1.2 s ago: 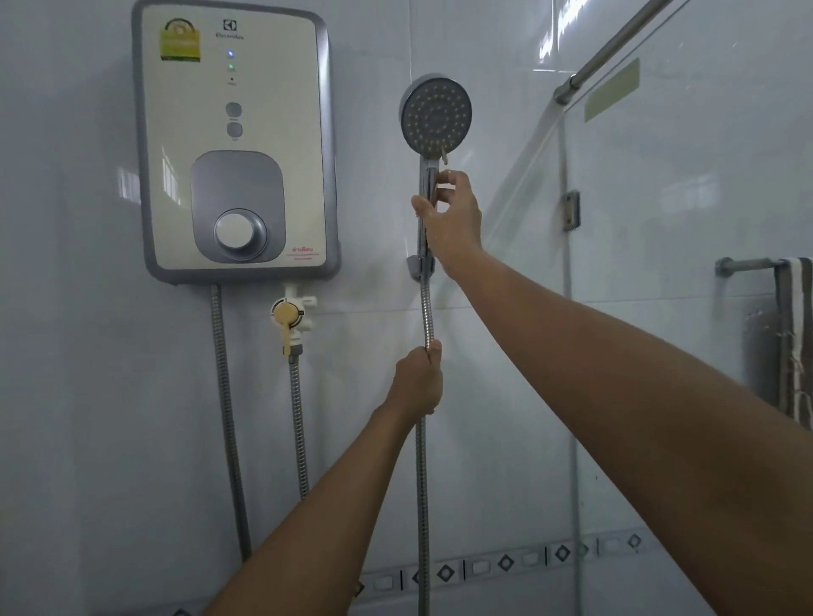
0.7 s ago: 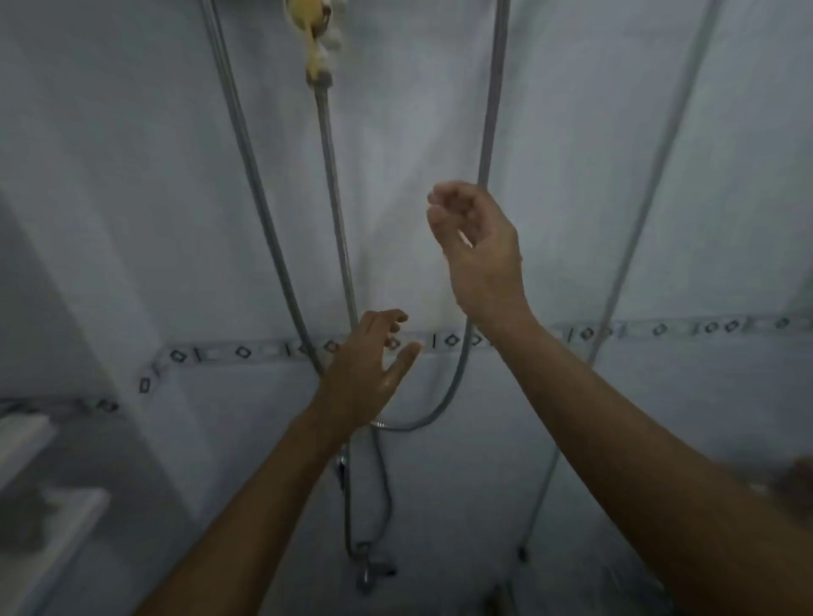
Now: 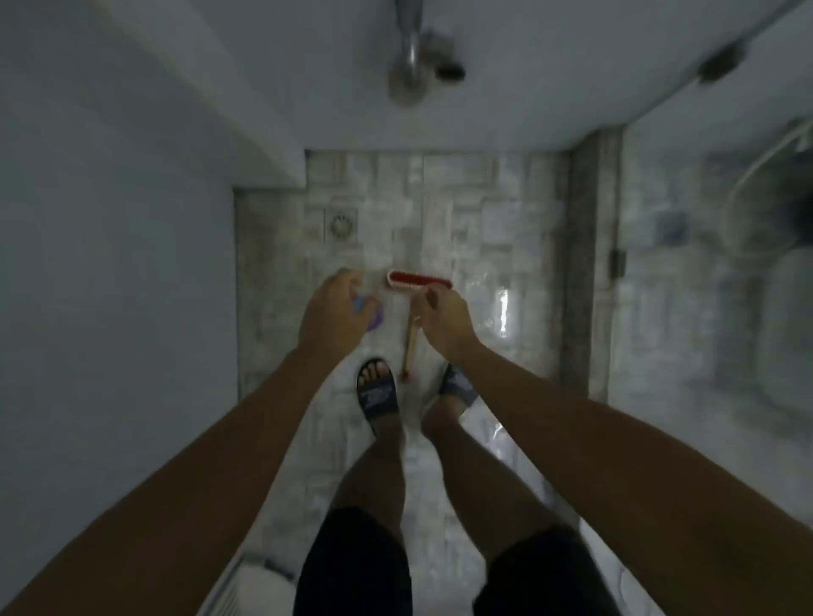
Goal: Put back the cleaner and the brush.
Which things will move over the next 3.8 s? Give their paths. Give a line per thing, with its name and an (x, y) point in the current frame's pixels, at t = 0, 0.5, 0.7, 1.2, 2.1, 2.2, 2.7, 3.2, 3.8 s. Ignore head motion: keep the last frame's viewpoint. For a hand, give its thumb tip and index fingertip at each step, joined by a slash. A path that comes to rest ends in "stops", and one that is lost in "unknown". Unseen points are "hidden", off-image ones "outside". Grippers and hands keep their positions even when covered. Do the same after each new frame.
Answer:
purple spray bottle with blue trigger: (371, 312) (367, 314) (363, 314) (360, 299) hidden hidden hidden hidden hidden
left hand: (373, 298)/(360, 287) (369, 318)/(356, 314) (367, 317)/(362, 324) (360, 300)/(357, 311) unknown
right hand: (419, 296)/(414, 302) (405, 322)/(418, 321) (406, 321)/(419, 322) (406, 308)/(412, 311) unknown

